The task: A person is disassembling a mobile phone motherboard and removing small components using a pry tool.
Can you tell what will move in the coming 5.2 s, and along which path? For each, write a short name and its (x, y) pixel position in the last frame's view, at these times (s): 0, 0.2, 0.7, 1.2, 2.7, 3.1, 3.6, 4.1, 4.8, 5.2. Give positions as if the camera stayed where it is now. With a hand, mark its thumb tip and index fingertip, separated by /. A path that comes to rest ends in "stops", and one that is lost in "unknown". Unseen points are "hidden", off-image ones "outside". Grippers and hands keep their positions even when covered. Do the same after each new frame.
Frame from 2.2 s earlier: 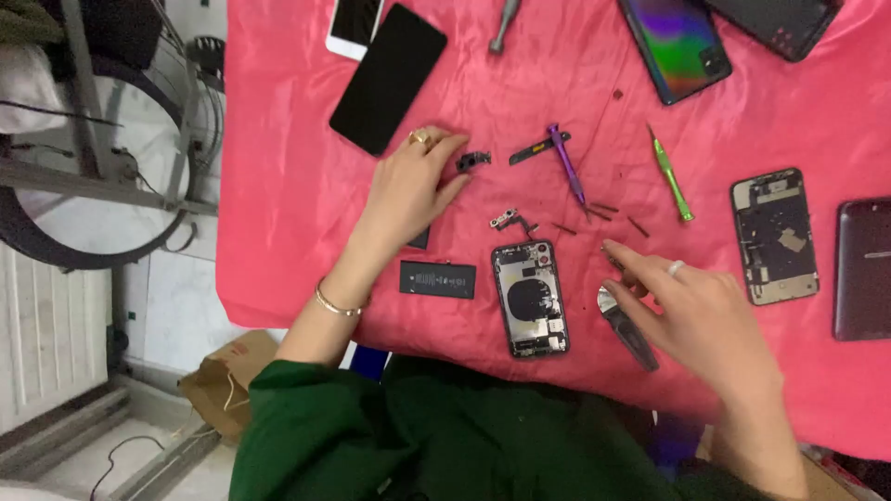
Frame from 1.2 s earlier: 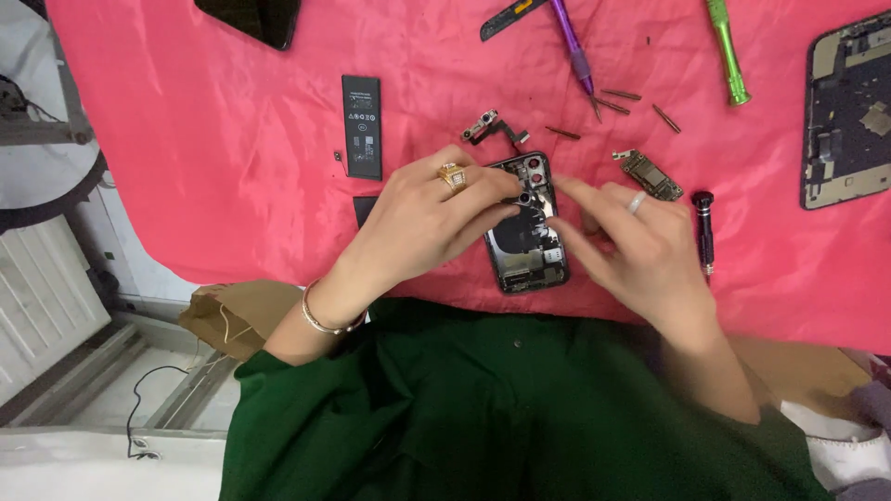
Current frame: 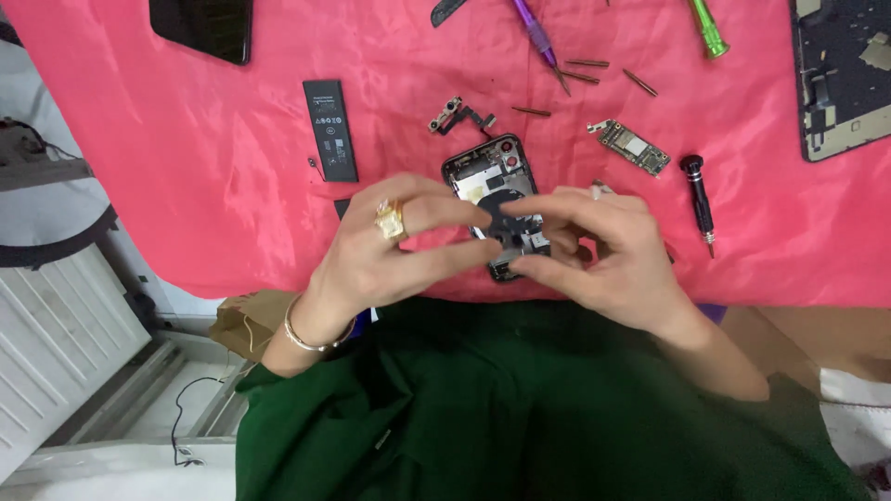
dual-lens camera module with flex cable: (507, 234) (517, 263) (671, 325) outside outside outside (526, 462) (497, 212) hidden hidden
black precision screwdriver: (699, 200) (699, 200) (699, 200) (699, 200) (699, 200) (699, 200) (707, 196) (714, 191) hidden hidden
left hand: (496, 243)/(491, 239) (492, 271)/(502, 270) (473, 313)/(476, 308) (239, 280)/(260, 272) outside unknown
right hand: (508, 264)/(509, 213) (512, 281)/(514, 241) (644, 320)/(722, 285) unknown

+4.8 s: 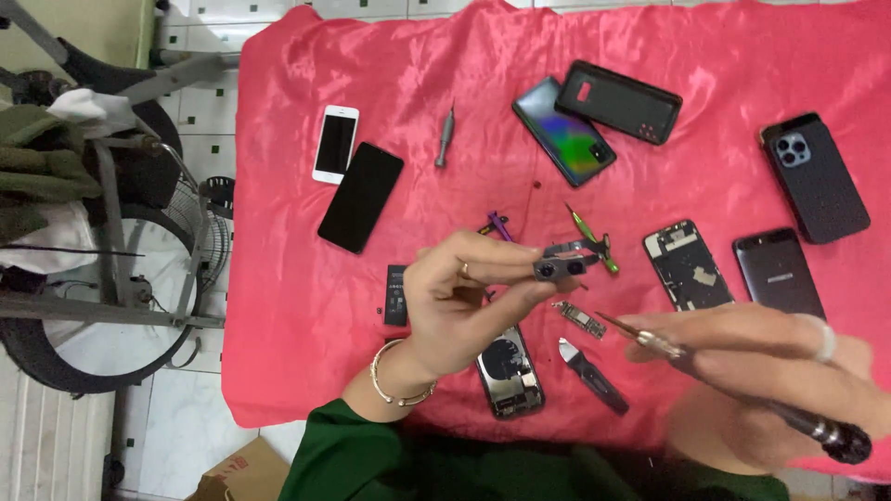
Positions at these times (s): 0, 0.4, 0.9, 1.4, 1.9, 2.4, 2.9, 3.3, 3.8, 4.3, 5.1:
dual-lens camera module with flex cable: (562, 264) (542, 265) (551, 269) (556, 265) (558, 269) (558, 269) (552, 272) (551, 275) (552, 274) (497, 226) (511, 235)
black precision screwdriver: (745, 385) (691, 371) (654, 370) (651, 362) (650, 362) (652, 363) (675, 362) (670, 365) (699, 369) (664, 222) (609, 198)
left hand: (550, 294)/(532, 261) (523, 292)/(511, 262) (542, 297)/(515, 265) (545, 297)/(520, 260) (547, 302)/(522, 266) (549, 301)/(521, 267) (545, 305)/(522, 274) (544, 306)/(519, 278) (538, 302)/(513, 274) (489, 244)/(459, 224) (501, 252)/(475, 231)
right hand: (753, 424)/(702, 363) (655, 392)/(647, 323) (615, 364)/(617, 332) (612, 361)/(609, 314) (604, 355)/(605, 317) (611, 363)/(607, 317) (634, 365)/(635, 318) (630, 371)/(634, 321) (709, 366)/(669, 325) (619, 212)/(647, 237) (606, 210)/(646, 223)

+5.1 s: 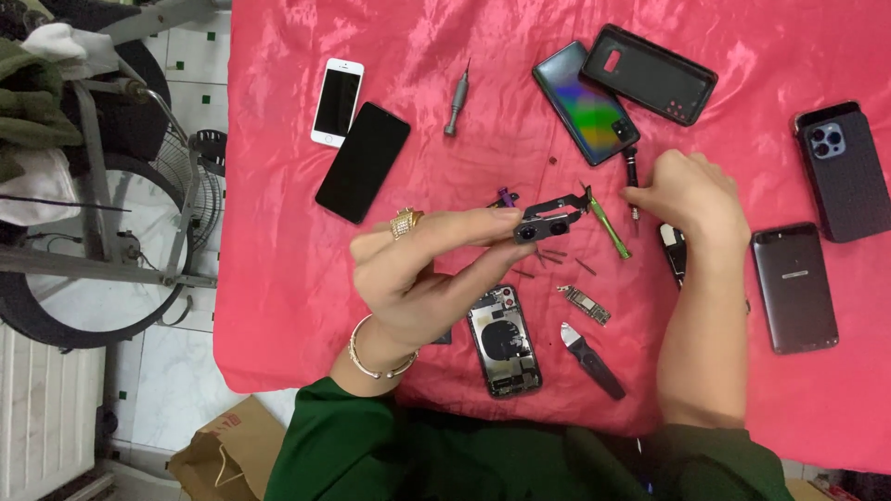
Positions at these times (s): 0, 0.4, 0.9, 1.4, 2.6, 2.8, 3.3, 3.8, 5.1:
dual-lens camera module with flex cable: (544, 224) (571, 235) (585, 240) (583, 255) (580, 243) (580, 245) (580, 241) (579, 244) (586, 281)
left hand: (529, 242)/(504, 217) (547, 253)/(537, 223) (567, 254)/(564, 219) (561, 265)/(561, 229) (566, 247)/(573, 212) (566, 250)/(573, 214) (569, 246)/(573, 217) (562, 258)/(563, 224) (574, 266)/(585, 258)
right hand: (627, 193)/(670, 210) (640, 168)/(658, 128) (630, 254)/(646, 230) (633, 245)/(649, 237) (595, 244)/(603, 218) (594, 250)/(600, 221) (599, 247)/(604, 218) (613, 251)/(607, 220) (579, 300)/(582, 251)

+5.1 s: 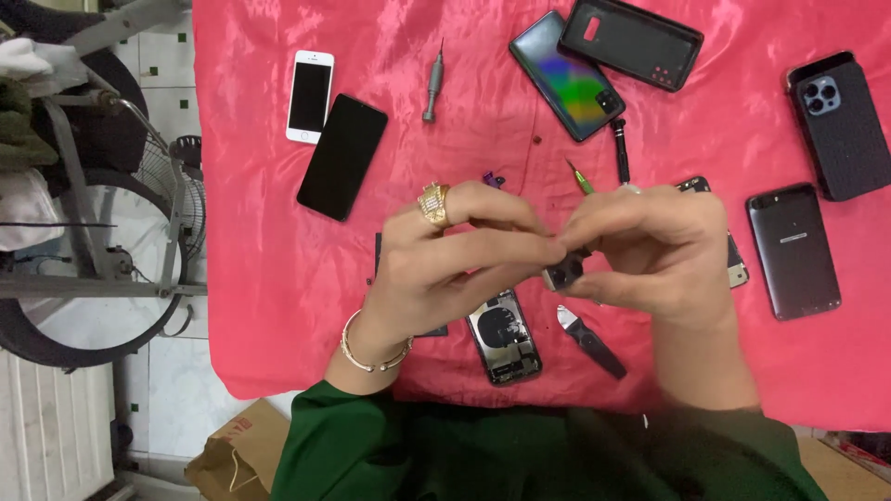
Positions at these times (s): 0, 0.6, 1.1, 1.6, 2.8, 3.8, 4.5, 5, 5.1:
dual-lens camera module with flex cable: (564, 270) (551, 243) (544, 235) (537, 227) (488, 287) (445, 266) (433, 229) stops
left hand: (549, 256)/(558, 247) (530, 236)/(525, 234) (518, 225)/(511, 230) (516, 230)/(511, 238) (486, 290)/(486, 301) (446, 262)/(446, 271) (424, 231)/(430, 234) (428, 239)/(418, 250) (428, 241)/(403, 261)
right hand: (561, 289)/(560, 237) (564, 220)/(588, 155) (558, 228)/(576, 205) (559, 220)/(543, 201) (530, 274)/(523, 272) (538, 299)/(541, 295) (573, 287)/(571, 285) (576, 290)/(577, 287) (582, 291)/(581, 290)

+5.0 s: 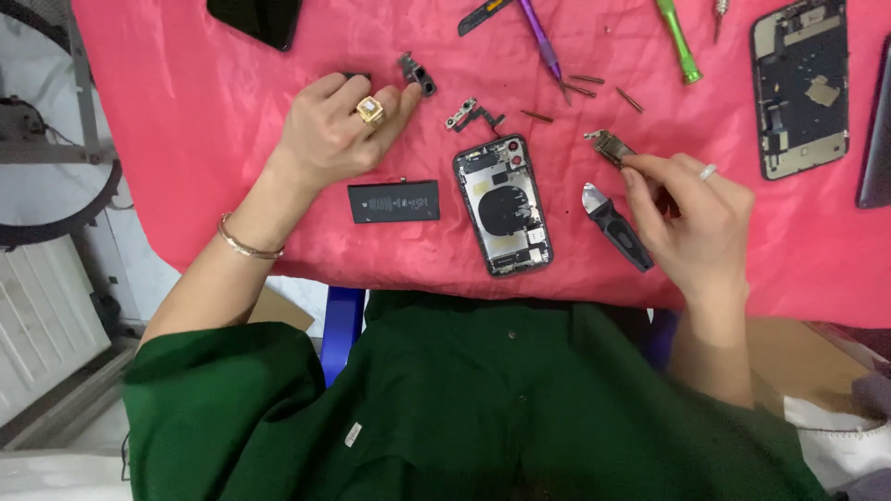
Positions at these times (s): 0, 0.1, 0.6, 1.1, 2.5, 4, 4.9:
small thin metal shield plate: (821, 92) (821, 92) (821, 92) (821, 92) (828, 79) (622, 170) (672, 150)
left hand: (417, 80)/(400, 98) (415, 85)/(379, 115) (448, 182)/(438, 166) (520, 225)/(521, 196) (502, 139)/(518, 127) (490, 152)/(506, 140) (468, 316)/(537, 292)
right hand: (630, 165)/(632, 160) (640, 168)/(639, 165) (725, 204)/(737, 189) (821, 177)/(869, 152) (871, 76)/(878, 72) (644, 169)/(656, 144) (687, 141)/(691, 131)

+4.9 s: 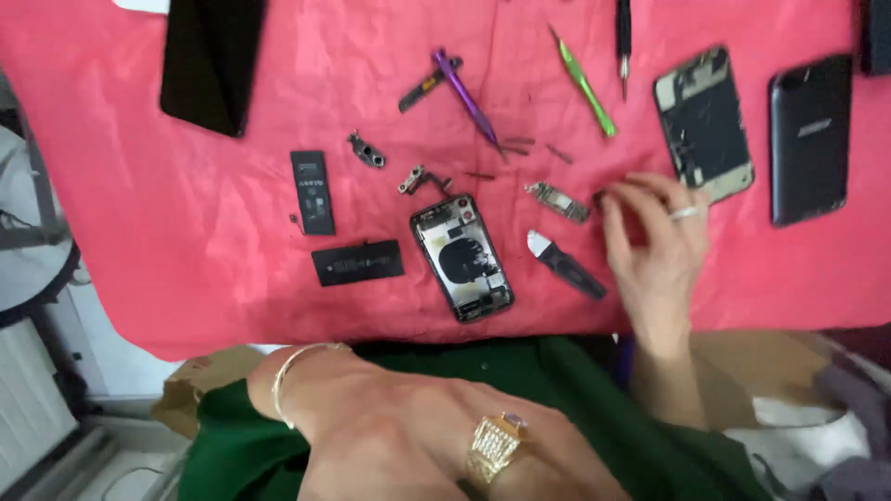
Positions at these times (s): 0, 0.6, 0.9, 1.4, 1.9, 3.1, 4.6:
phone motherboard: (561, 202) (577, 185) (606, 195) (540, 224) (410, 143) (470, 174) (507, 126)
black-handled pry tool with metal blade: (565, 264) (565, 264) (565, 264) (562, 255) (558, 245) (705, 226) (621, 154)
small thin metal shield plate: (601, 199) hidden hidden hidden (610, 254) (610, 254) hidden
left hand: (400, 438)/(465, 397) (418, 378)/(452, 335) (457, 448)/(491, 396) (565, 316)/(608, 305) unknown
right hand: (610, 196)/(612, 188) (578, 202)/(590, 182) (608, 230)/(651, 211) (560, 317)/(606, 283) (549, 278)/(553, 235) unknown

